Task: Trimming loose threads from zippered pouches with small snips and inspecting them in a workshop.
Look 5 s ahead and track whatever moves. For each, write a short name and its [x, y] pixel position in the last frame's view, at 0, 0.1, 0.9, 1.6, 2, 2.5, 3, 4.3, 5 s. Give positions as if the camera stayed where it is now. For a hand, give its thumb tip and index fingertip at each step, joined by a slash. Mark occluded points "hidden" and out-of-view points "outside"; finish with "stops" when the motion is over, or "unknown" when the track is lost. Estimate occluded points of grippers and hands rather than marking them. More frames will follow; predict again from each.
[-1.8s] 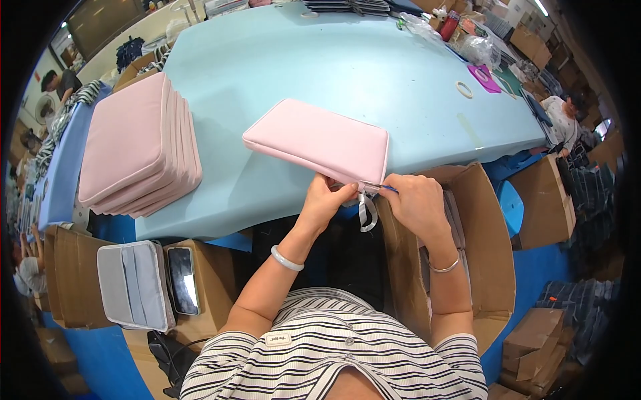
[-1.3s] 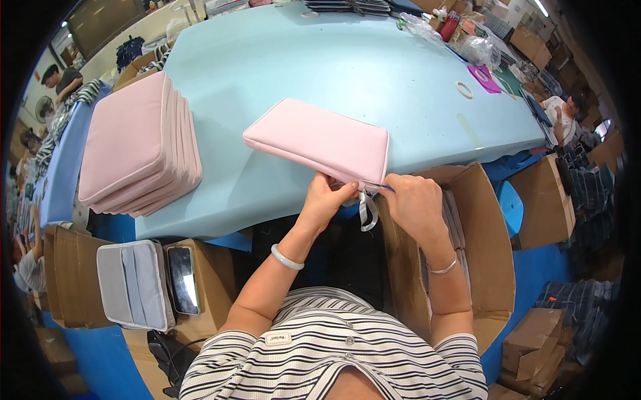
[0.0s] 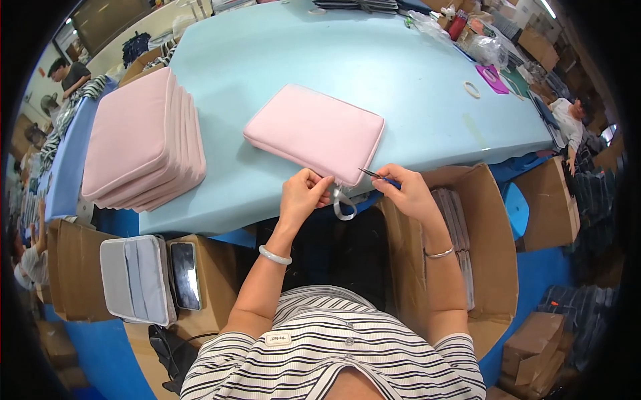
pink zippered pouch: [316, 133] [315, 133] [315, 131] [313, 130] [312, 129] [310, 127] [323, 125] [334, 142] [331, 141]
small blue thread snips: [379, 177] [376, 178] [365, 185] hidden hidden hidden [377, 169] [386, 202] [392, 200]
right hand: [377, 182]/[380, 180] [373, 182]/[377, 179] [364, 193]/[367, 178] [363, 188]/[360, 180] [361, 183]/[361, 183] [354, 179]/[358, 180] [382, 180]/[383, 168] [385, 205]/[392, 194] [392, 203]/[398, 195]

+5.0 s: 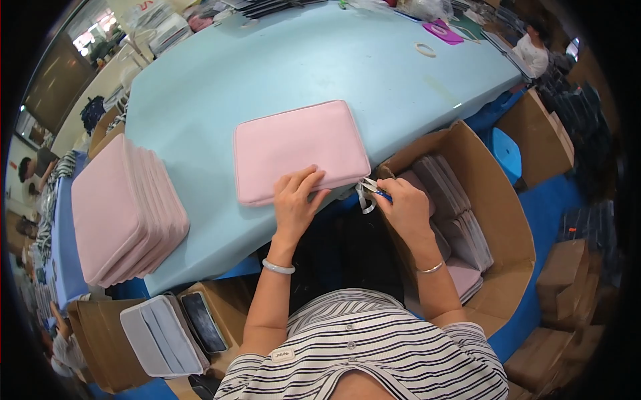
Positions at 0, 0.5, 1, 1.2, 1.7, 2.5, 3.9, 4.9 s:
pink zippered pouch: [299, 152] [301, 151] [304, 150] [308, 150] [304, 146] [311, 150] [311, 172] [303, 176]
small blue thread snips: [378, 191] [393, 185] [392, 171] [387, 161] [393, 171] [392, 165] [387, 184] [376, 202]
left hand: [327, 189]/[322, 172] [264, 193]/[263, 182] [247, 192]/[242, 184] [252, 195]/[243, 186] [249, 203]/[239, 190] [274, 202]/[266, 175] [256, 214]/[279, 210] [252, 228]/[269, 220]
right hand: [379, 194]/[383, 185] [389, 187]/[392, 174] [385, 172]/[387, 165] [380, 167]/[381, 162] [375, 178]/[383, 168] [375, 175]/[383, 164] [379, 190]/[378, 188] [364, 212]/[368, 205]

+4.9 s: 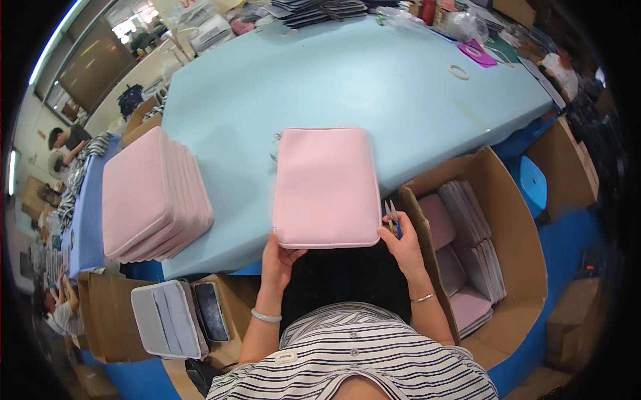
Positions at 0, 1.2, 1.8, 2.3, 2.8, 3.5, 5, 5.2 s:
pink zippered pouch: [327, 187] [126, 172] [138, 184] [127, 182] stops
small blue thread snips: [394, 220] [390, 215] [424, 227] [490, 225] hidden hidden hidden hidden
pink zippered pouch with gray lining: [435, 220] [435, 220] [435, 220] [435, 220] [435, 220] [435, 219] [409, 76] [364, 80]
stack of gray pouches: hidden hidden hidden hidden hidden hidden [468, 98] [369, 111]
left hand: [272, 231]/[289, 225] [92, 232]/[97, 224] [107, 238]/[112, 238] [90, 249]/[83, 242] [313, 183]/[314, 178] [302, 187]/[303, 188] [321, 190]/[321, 188] [326, 193]/[326, 190]
right hand: [380, 228]/[386, 222] [380, 223]/[382, 216] [410, 229]/[413, 221] [481, 227]/[483, 228] [438, 251]/[444, 246] [433, 240]/[427, 249] [444, 86]/[436, 91] [394, 84]/[397, 97]

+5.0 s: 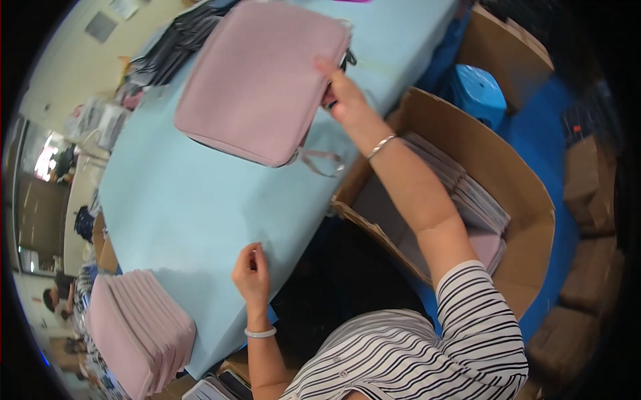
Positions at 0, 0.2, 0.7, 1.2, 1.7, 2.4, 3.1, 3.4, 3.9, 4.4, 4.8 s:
small blue thread snips: hidden hidden [302, 90] [236, 122] [256, 176] [362, 194] [352, 203] [355, 203] [355, 207] [359, 208] [350, 211]
pink zippered pouch with gray lining: [264, 82] [231, 111] [214, 109] [216, 105] [212, 157] [237, 228] [241, 245] [245, 246] [248, 244] [256, 255] [266, 273]
stack of gray pouches: [348, 58] [258, 138] [237, 109] stops
left hand: [257, 248]/[256, 245] [263, 248]/[262, 245] [264, 243]/[262, 240] [268, 241]/[266, 239] [231, 240]/[231, 230] [214, 275]/[210, 261] [220, 289]/[211, 272] [220, 286]/[212, 269] [214, 274]/[203, 257] [204, 298]/[199, 297] [217, 314]/[218, 320]
right hand: [315, 60]/[313, 68] [267, 89]/[280, 100] [289, 106]/[291, 104] [238, 137]/[243, 130] [249, 196]/[254, 188] [341, 204]/[335, 193] [334, 219]/[328, 205] [337, 215]/[332, 204] [337, 222]/[330, 201] [341, 210]/[337, 205] [330, 225]/[336, 212]

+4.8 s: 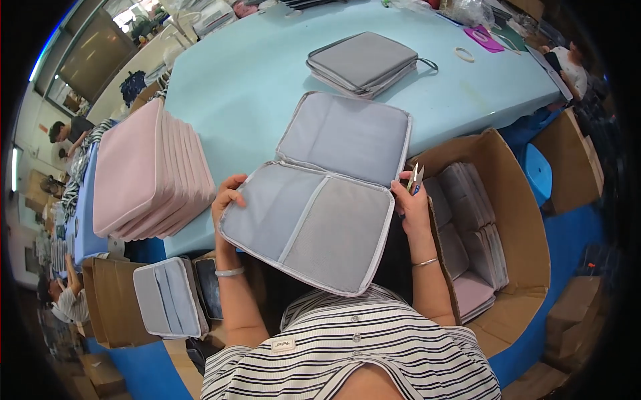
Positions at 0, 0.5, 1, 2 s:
pink zippered pouch with gray lining: [325, 185] [329, 179] [330, 170] [335, 153]
left hand: [247, 201]/[243, 206] [252, 202]/[252, 206] [254, 172]/[255, 175] [254, 155]/[258, 148]
right hand: [394, 182]/[401, 177] [395, 178]/[401, 171] [394, 175]/[403, 173] [389, 170]/[389, 173]

